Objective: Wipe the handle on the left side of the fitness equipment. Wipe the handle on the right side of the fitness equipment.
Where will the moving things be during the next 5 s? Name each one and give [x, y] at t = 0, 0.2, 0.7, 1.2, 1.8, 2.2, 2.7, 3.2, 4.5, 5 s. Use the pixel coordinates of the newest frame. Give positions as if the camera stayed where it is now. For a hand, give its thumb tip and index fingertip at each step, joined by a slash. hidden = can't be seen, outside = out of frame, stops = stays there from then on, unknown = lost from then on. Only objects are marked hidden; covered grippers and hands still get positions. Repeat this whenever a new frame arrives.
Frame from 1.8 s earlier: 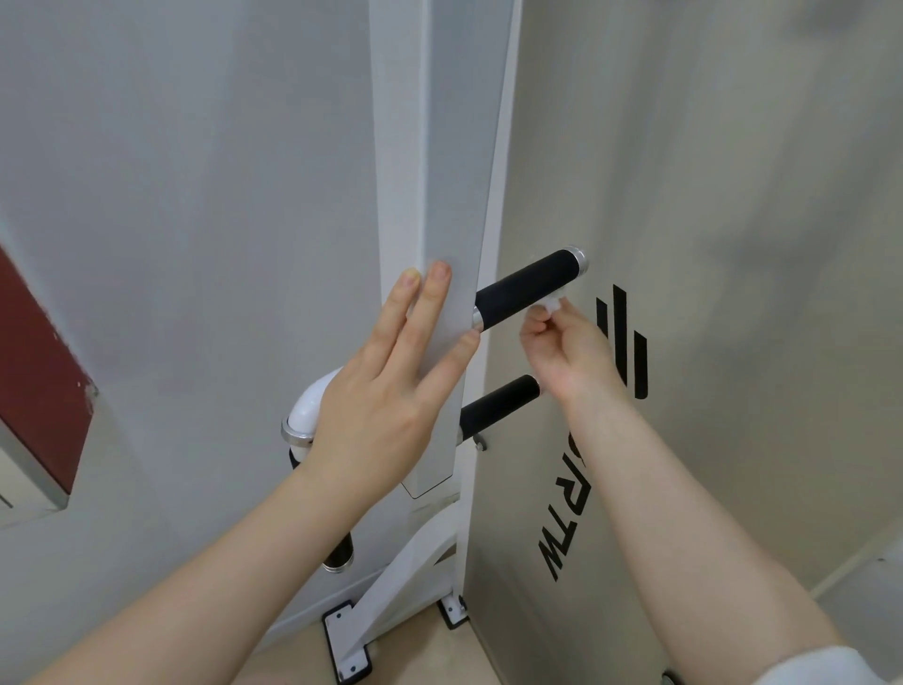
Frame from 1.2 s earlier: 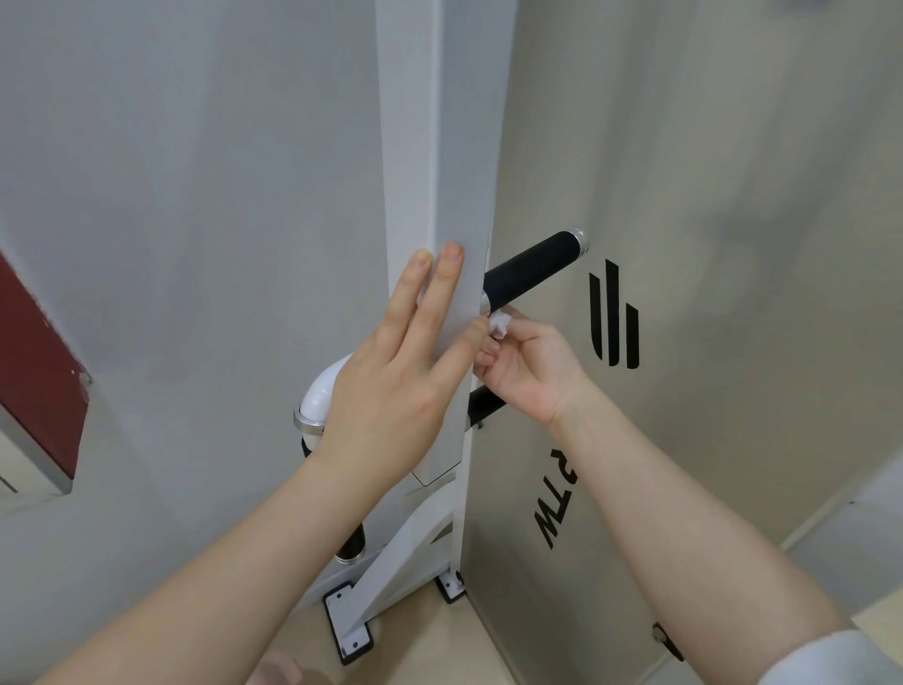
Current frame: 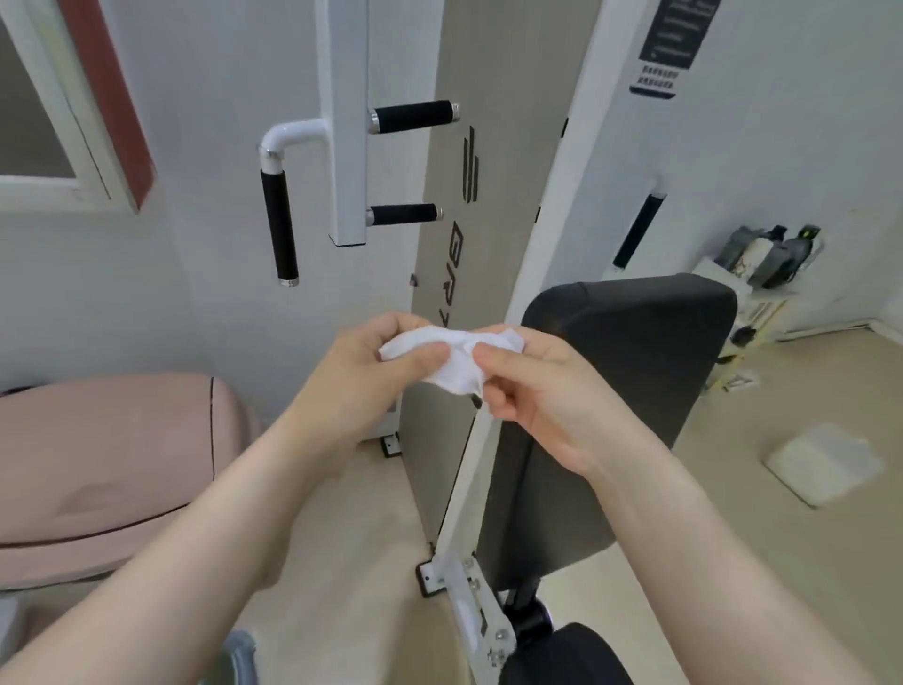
white wet wipe: [454, 357] [492, 476] outside outside outside outside [726, 244] [656, 203] [643, 242] [654, 239]
left hand: [447, 345]/[445, 348] [502, 455]/[516, 451] outside outside outside outside [698, 240]/[689, 230] [652, 200]/[648, 183] [656, 203]/[650, 189] [660, 209]/[656, 189]
right hand: [469, 353]/[455, 356] [528, 472]/[518, 502] outside outside outside outside/[887, 374] [732, 237]/[728, 236] [658, 180]/[656, 195] [640, 252]/[635, 234] [647, 237]/[644, 219]

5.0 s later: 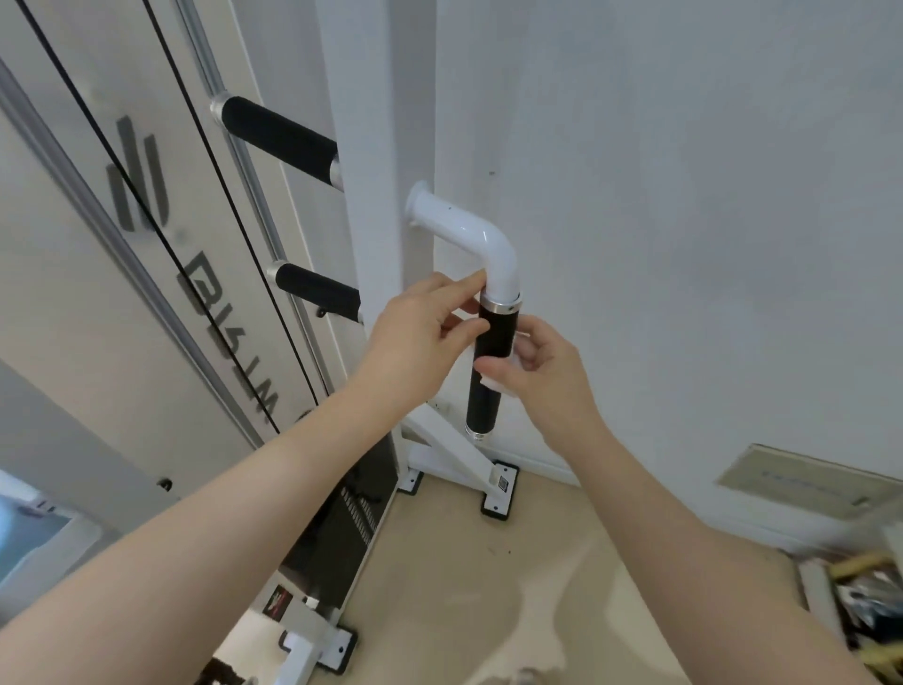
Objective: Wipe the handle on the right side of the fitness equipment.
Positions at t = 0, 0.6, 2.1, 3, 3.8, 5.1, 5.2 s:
white wet wipe: [499, 379] [498, 396] [522, 354] [485, 407] [480, 396] [292, 260] [298, 222]
left hand: [483, 316]/[499, 265] [480, 297]/[501, 265] [492, 304]/[509, 261] [487, 302]/[511, 258] [463, 324]/[491, 303] [266, 264]/[283, 247] [268, 251]/[276, 227]
right hand: [477, 368]/[487, 326] [464, 382]/[488, 353] [479, 358]/[498, 326] [473, 401]/[479, 371] [456, 401]/[469, 380] [320, 271]/[288, 223] [317, 232]/[304, 181]

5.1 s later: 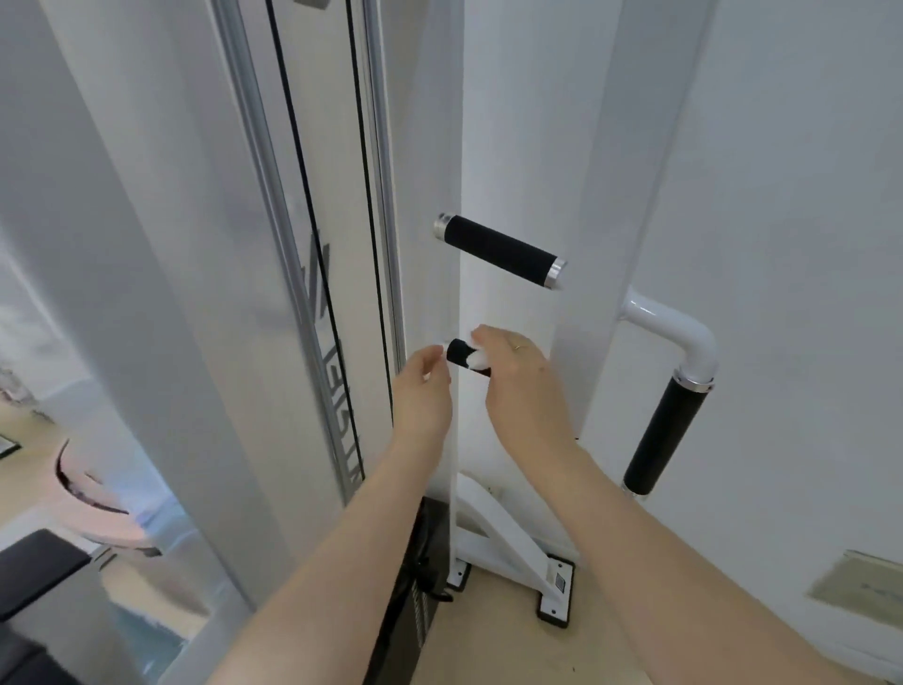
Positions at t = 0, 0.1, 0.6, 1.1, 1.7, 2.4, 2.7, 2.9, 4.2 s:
white wet wipe: [477, 360] [477, 326] [457, 389] hidden hidden [470, 409] hidden hidden [505, 400]
left hand: [436, 360]/[445, 344] [431, 347]/[432, 325] [439, 352]/[450, 342] [429, 346]/[447, 356] [429, 354]/[442, 368] [431, 353]/[447, 362] [425, 383]/[440, 355] [430, 369]/[440, 353] [437, 360]/[448, 346]
right hand: [504, 371]/[474, 328] [496, 336]/[484, 291] [475, 389]/[493, 336] [459, 373]/[461, 345] [507, 393]/[513, 362] [499, 412]/[496, 384] [453, 376]/[458, 342] [482, 376]/[484, 344] [488, 397]/[501, 372]

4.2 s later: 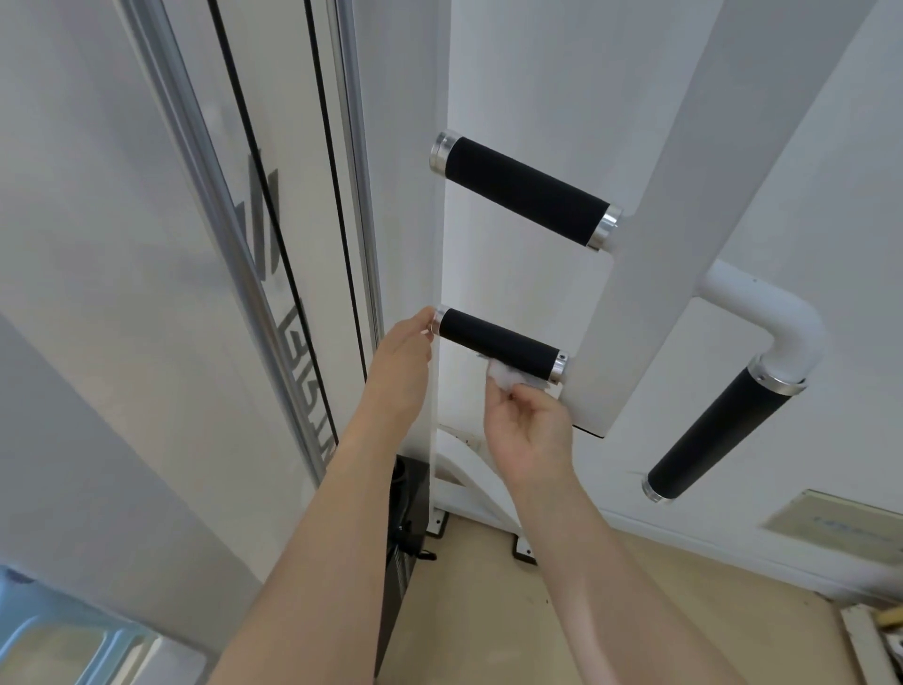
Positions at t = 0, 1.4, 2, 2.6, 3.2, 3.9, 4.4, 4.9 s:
white wet wipe: [514, 377] [519, 183] [479, 166] [484, 195] [461, 150] [468, 160] [472, 254] [498, 213]
left hand: [426, 327]/[438, 307] [408, 213]/[397, 167] [422, 157]/[450, 132] [423, 167]/[443, 122] [414, 173]/[433, 129] [431, 175]/[447, 128] [422, 166]/[447, 127] [429, 173]/[442, 130]
right hand: [493, 375]/[507, 342] [588, 209]/[545, 118] [499, 175]/[477, 147] [509, 191]/[466, 127] [460, 178]/[478, 151] [498, 175]/[491, 120] [482, 245]/[458, 275] [491, 213]/[501, 185]

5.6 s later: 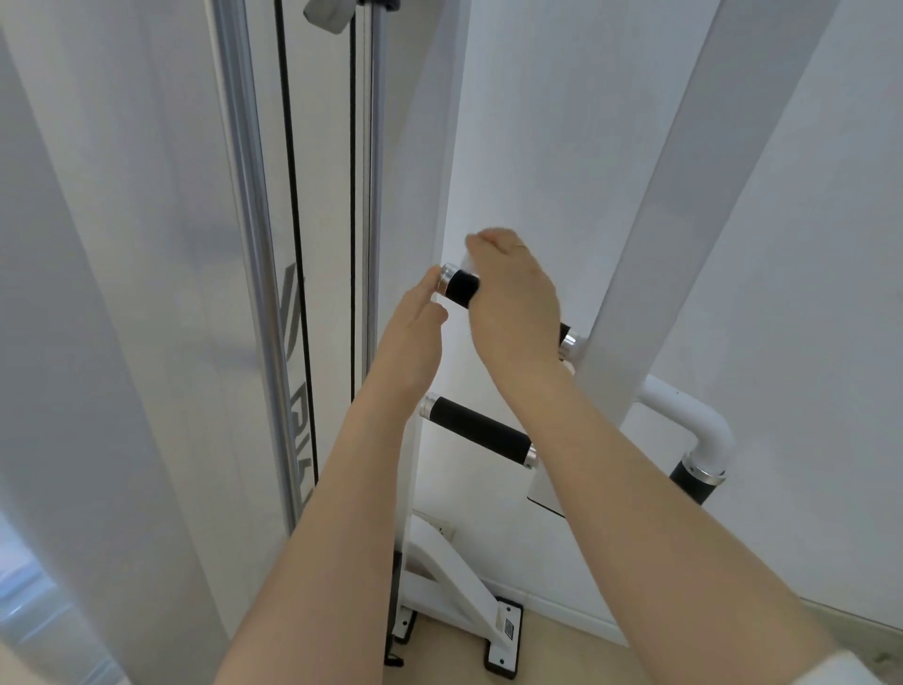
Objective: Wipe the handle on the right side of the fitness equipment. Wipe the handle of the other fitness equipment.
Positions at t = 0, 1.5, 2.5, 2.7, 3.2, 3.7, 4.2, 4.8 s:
white wet wipe: [468, 264] [512, 548] hidden hidden hidden hidden hidden hidden
left hand: [436, 313]/[445, 263] [488, 472]/[513, 448] unknown
right hand: [492, 277]/[472, 246] [542, 528]/[521, 519] unknown

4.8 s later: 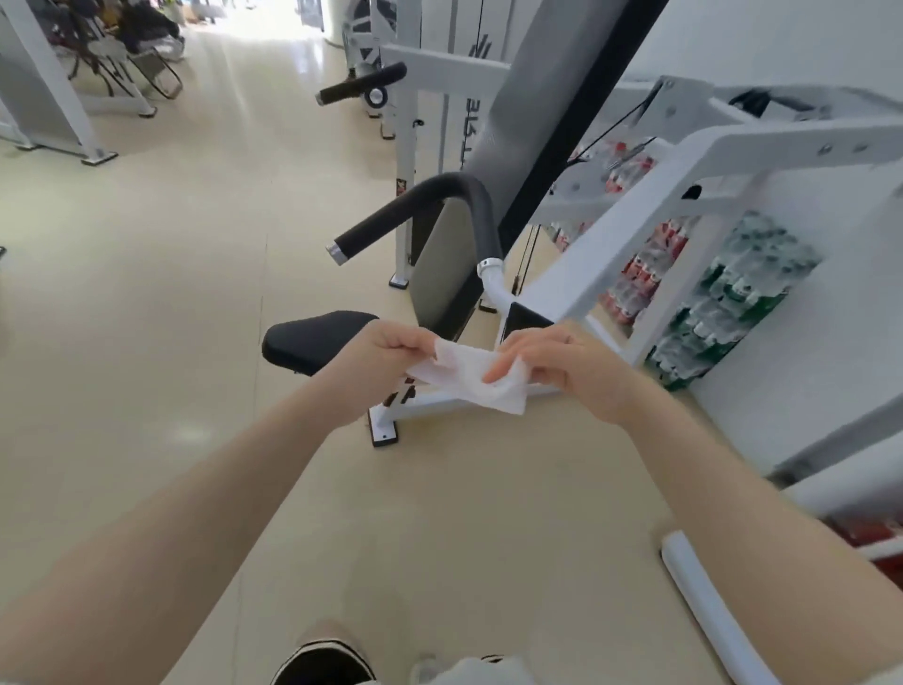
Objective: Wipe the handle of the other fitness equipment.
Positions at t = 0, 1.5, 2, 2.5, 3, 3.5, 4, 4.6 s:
white wet wipe: [473, 376] [488, 265] [466, 215] [445, 168] [400, 197] [369, 220] [379, 209] [374, 236]
left hand: [424, 358]/[449, 367] [475, 194]/[499, 195] [447, 176]/[469, 170] [426, 195]/[440, 197] [417, 204]/[427, 207] [413, 197]/[430, 191] [397, 175]/[422, 198] [408, 188]/[424, 201]
right hand: [503, 348]/[485, 377] [477, 256]/[505, 261] [478, 226]/[508, 211] [426, 192]/[439, 175] [378, 203]/[393, 212] [330, 218]/[363, 242] [359, 216]/[390, 202] [382, 226]/[398, 200]

